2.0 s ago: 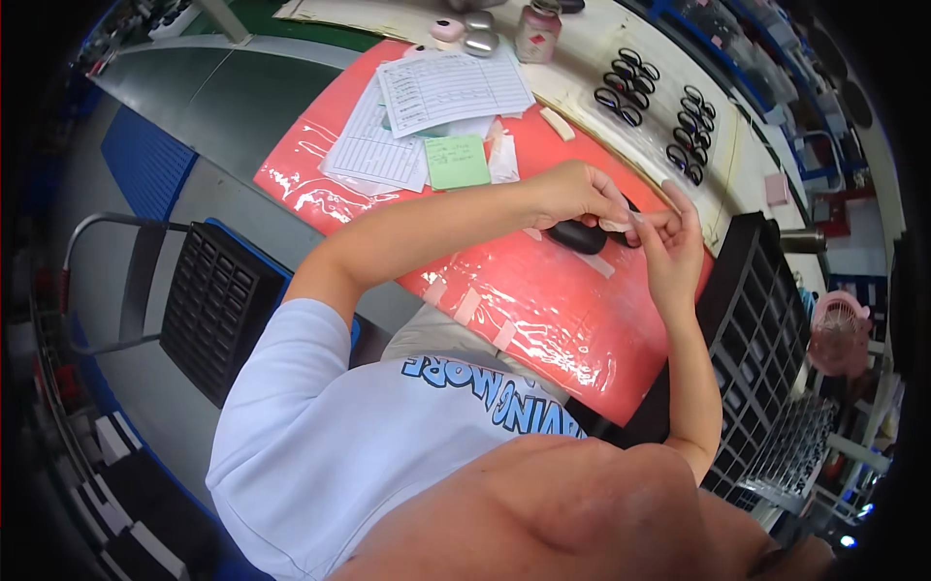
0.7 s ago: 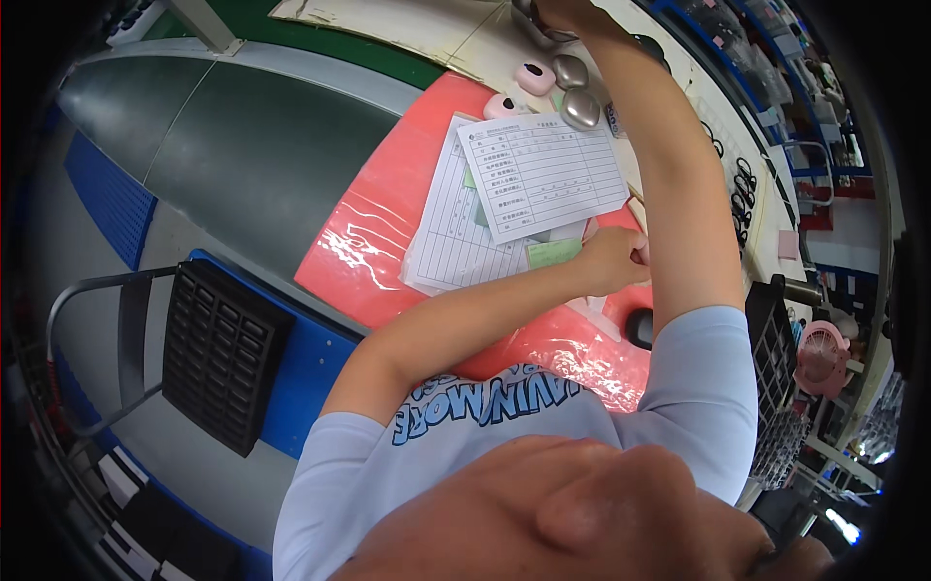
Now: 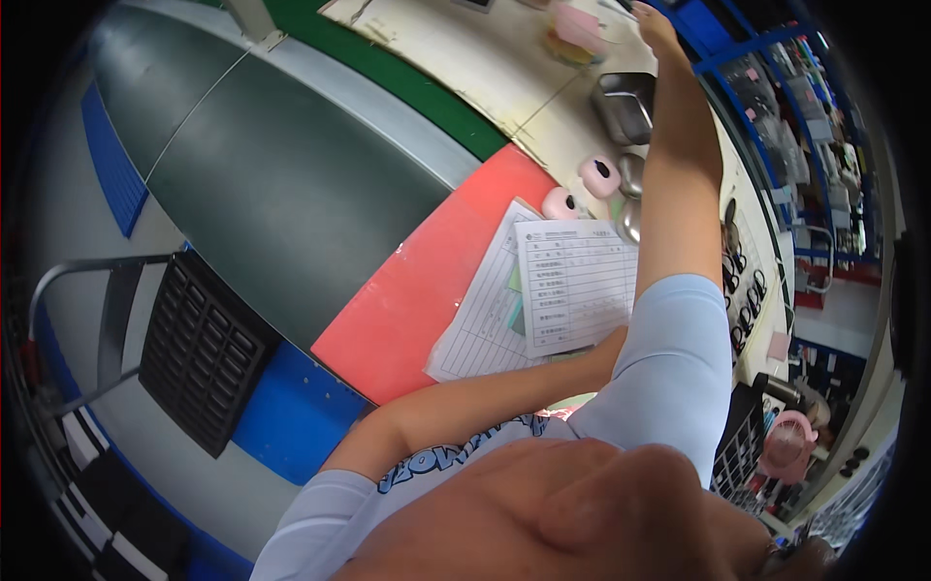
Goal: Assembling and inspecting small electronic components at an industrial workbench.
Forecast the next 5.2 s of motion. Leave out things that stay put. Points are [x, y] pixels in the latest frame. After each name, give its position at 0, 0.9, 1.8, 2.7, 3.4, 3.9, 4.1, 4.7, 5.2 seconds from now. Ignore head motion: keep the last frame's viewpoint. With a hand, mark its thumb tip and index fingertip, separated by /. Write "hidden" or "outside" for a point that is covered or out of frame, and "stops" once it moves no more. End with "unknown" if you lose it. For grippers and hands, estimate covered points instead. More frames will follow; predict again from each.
slim white-handled craft knife: hidden hidden hidden [721, 418] [701, 432] [715, 430] [699, 435] [701, 430] [696, 429]
translucent latex finger cot: hidden hidden [660, 389] [704, 397] [697, 403] stops
left hand: [657, 371]/[659, 359] [653, 369]/[661, 358] [656, 391]/[657, 388] [706, 395]/[705, 394] [702, 403]/[702, 398] [702, 406]/[700, 401] [704, 406]/[699, 403] [700, 407]/[698, 401] [695, 411]/[695, 405]
right hand: [637, 6]/[633, 7] [664, 53]/[662, 53] [745, 479]/[756, 460] [724, 434]/[723, 412] [700, 441]/[706, 425] [712, 443]/[718, 431] [700, 445]/[706, 434] [700, 440]/[706, 428] [697, 438]/[701, 425]

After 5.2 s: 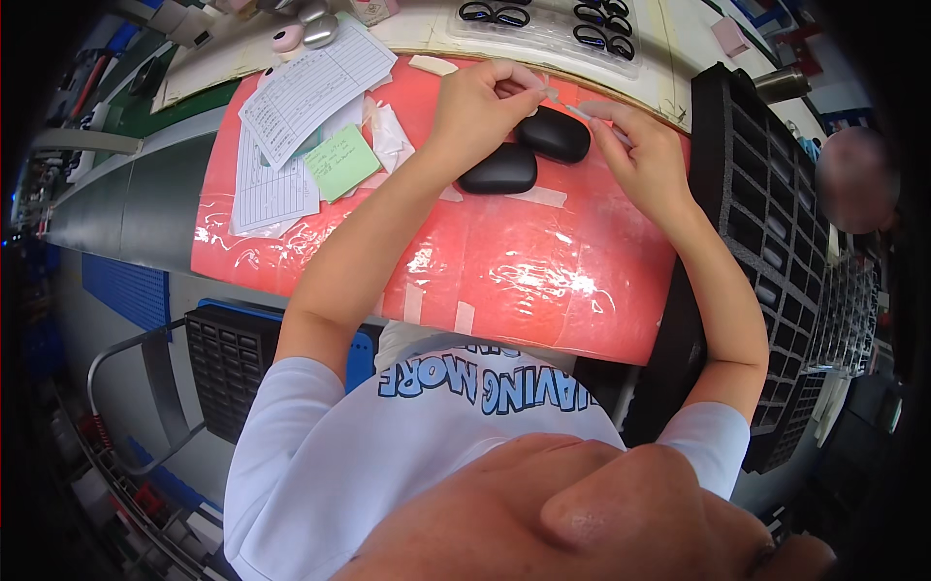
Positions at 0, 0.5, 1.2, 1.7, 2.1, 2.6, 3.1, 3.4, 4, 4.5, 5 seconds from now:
slim white-handled craft knife: [585, 116] [603, 131] [611, 101] [600, 103] [614, 98] [714, 345] [716, 504] [706, 552] [765, 462] [771, 264] outside
translucent latex finger cot: [547, 90] [573, 116] [441, 28] [568, 106] [566, 145] [605, 290] [508, 483] [555, 424] [587, 377] [514, 362] [452, 227]
left hand: [540, 93]/[540, 90] [560, 115]/[559, 106] [432, 20]/[436, 17] [558, 109]/[564, 111] [573, 136]/[572, 139] [605, 303]/[603, 297] [524, 475]/[501, 471] [607, 559]/[583, 560] [577, 405]/[573, 402] [519, 368]/[520, 362] [460, 230]/[468, 231]
right hand: [599, 126]/[590, 108] [588, 128]/[583, 114] [623, 109]/[624, 97] [563, 124]/[562, 102] [585, 108]/[580, 104] [712, 75]/[705, 78] [771, 420]/[776, 410] [703, 547]/[706, 535] [759, 447]/[751, 446] [741, 264]/[735, 266] outside

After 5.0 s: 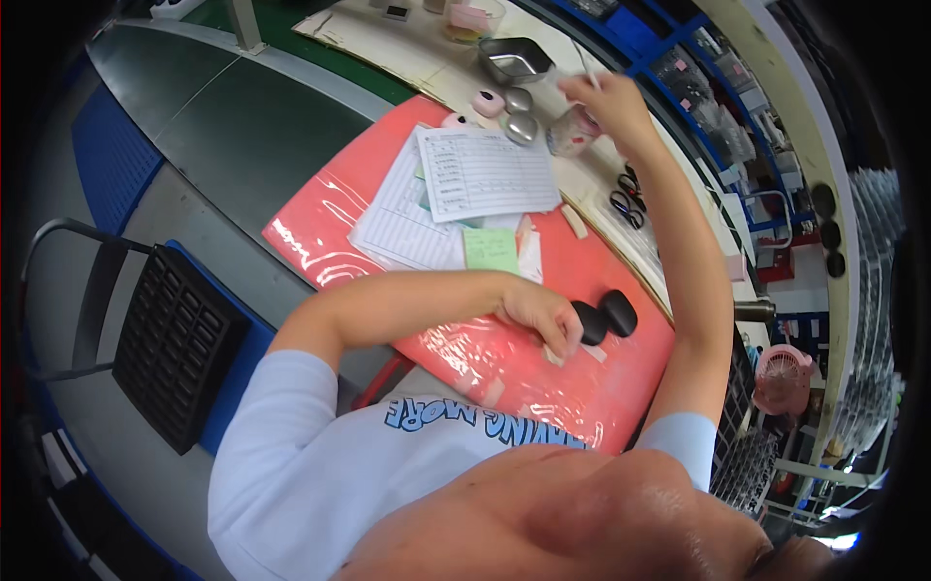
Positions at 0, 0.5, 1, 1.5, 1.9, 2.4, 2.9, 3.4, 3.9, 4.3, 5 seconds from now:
translucent latex finger cot: [554, 353] [571, 324] [584, 349] [564, 407] hidden hidden hidden hidden hidden [555, 453] [659, 299]
left hand: [563, 359]/[562, 360] [580, 322]/[580, 321] [590, 349]/[591, 345] [570, 408]/[569, 403] [510, 443]/[513, 440] [436, 519]/[440, 511] [535, 425]/[535, 423] [523, 455]/[530, 447] [498, 434]/[503, 427] [564, 452]/[573, 446] [660, 298]/[662, 285]
right hand: [562, 89]/[568, 96] [470, 11]/[488, 21] [542, 47]/[548, 42] [563, 357]/[555, 333] [563, 399]/[561, 366] [673, 340]/[683, 310] [743, 314]/[746, 300] [760, 379]/[765, 357] [663, 446]/[672, 417] [646, 450]/[655, 426] [675, 330]/[687, 319]

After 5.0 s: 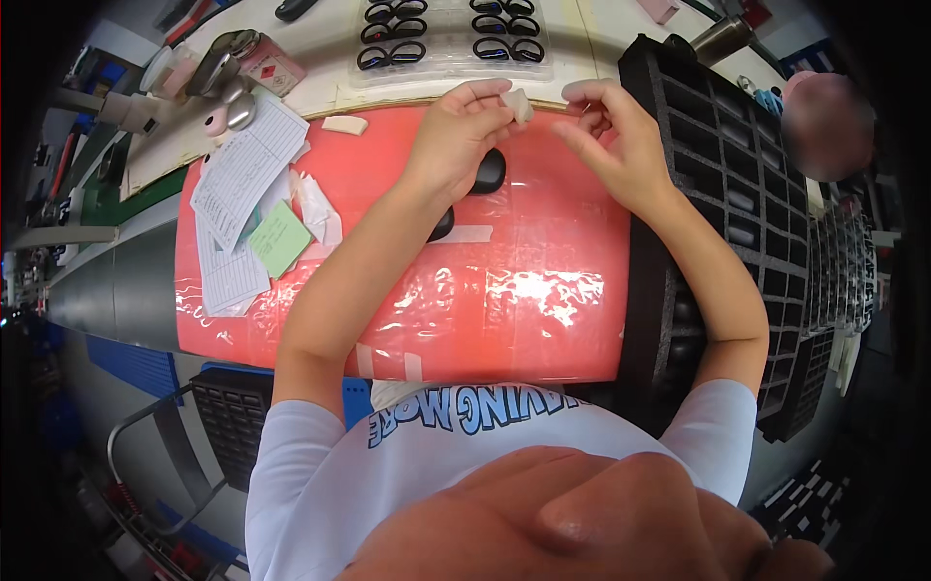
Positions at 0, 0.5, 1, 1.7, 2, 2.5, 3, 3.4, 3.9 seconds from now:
translucent latex finger cot: [516, 105] [541, 113] [550, 120] [547, 124] [543, 122] [552, 120] [573, 128] [561, 119] [555, 123]
left hand: [507, 104]/[509, 85] [532, 119]/[530, 90] [537, 120]/[531, 87] [537, 120]/[534, 88] [539, 124]/[535, 90] [543, 131]/[542, 97] [556, 159]/[551, 138] [557, 130]/[544, 83] [547, 123]/[536, 79]
right hand: [561, 128]/[570, 99] [557, 128]/[567, 120] [564, 124]/[567, 118] [564, 130]/[560, 123] [556, 135]/[555, 117] [568, 116]/[561, 118] [587, 94]/[578, 100] [570, 118]/[564, 120] [566, 121]/[558, 121]

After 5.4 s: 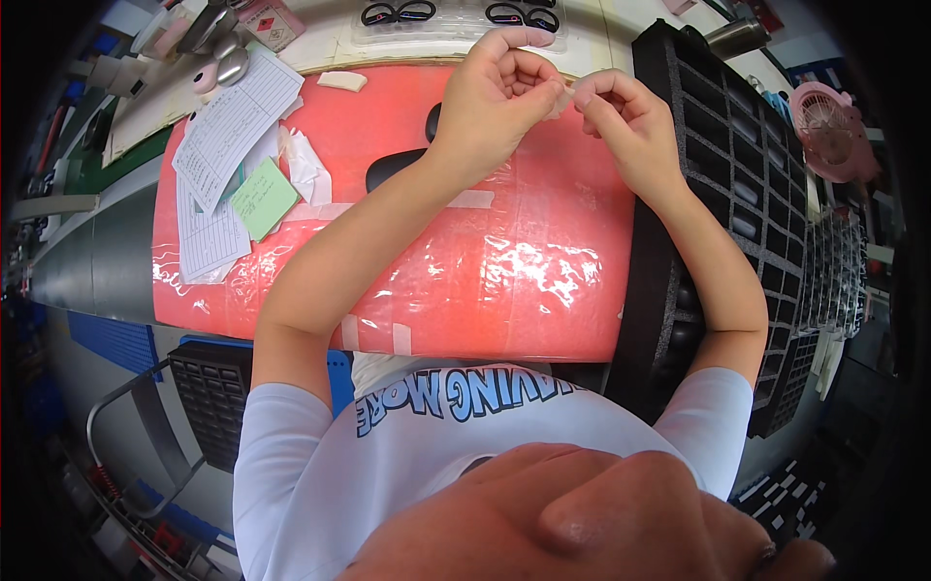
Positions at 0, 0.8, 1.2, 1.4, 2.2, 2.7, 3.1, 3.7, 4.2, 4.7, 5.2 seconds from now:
translucent latex finger cot: [563, 97] [551, 99] [541, 100] [547, 106] [556, 82] [550, 93] [569, 81] [564, 91] [564, 86] [565, 84] [555, 83]
small beige latex scrap: hidden [547, 110] [541, 170] stops
left hand: [562, 89]/[548, 45] [543, 88]/[540, 50] [522, 118]/[532, 97] [514, 96]/[519, 67] [529, 87]/[530, 54] [545, 90]/[541, 48] [541, 88]/[543, 45] [556, 86]/[552, 36] [557, 83]/[546, 38] [550, 75]/[548, 38] [546, 77]/[538, 40]
right hand: [578, 97]/[573, 98] [577, 110]/[574, 102] [564, 113]/[560, 106] [560, 106]/[561, 103] [562, 84]/[559, 79] [557, 93]/[553, 89] [577, 83]/[566, 83] [569, 90]/[558, 88] [571, 91]/[564, 90] [581, 86]/[572, 88] [561, 92]/[560, 88]

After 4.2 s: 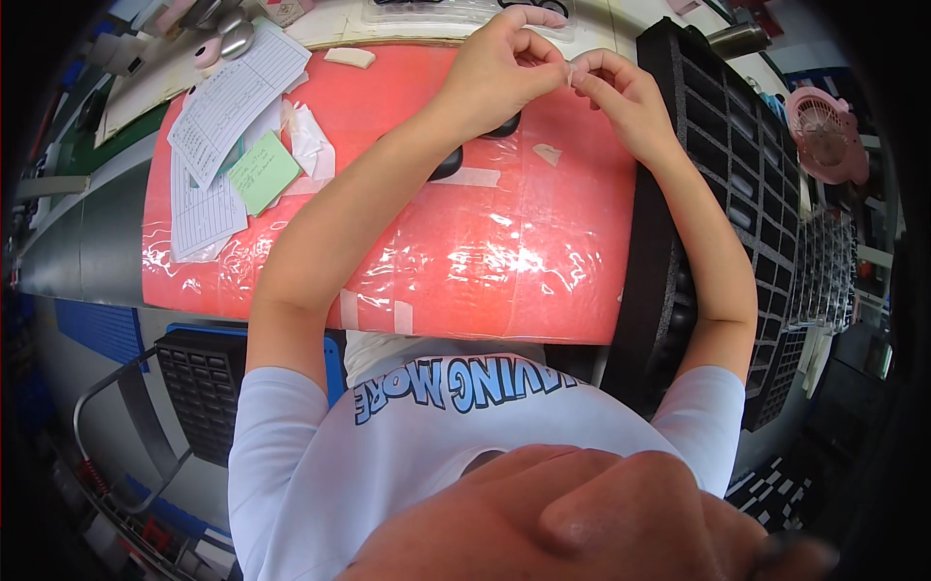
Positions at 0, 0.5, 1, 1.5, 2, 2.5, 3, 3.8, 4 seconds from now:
left hand: [569, 68]/[559, 25] [562, 61]/[560, 26] [557, 62]/[550, 28] [560, 72]/[556, 36] [554, 84]/[553, 45] [550, 78]/[546, 43] [573, 74]/[547, 47] [566, 71]/[549, 37] [564, 69]/[549, 38]

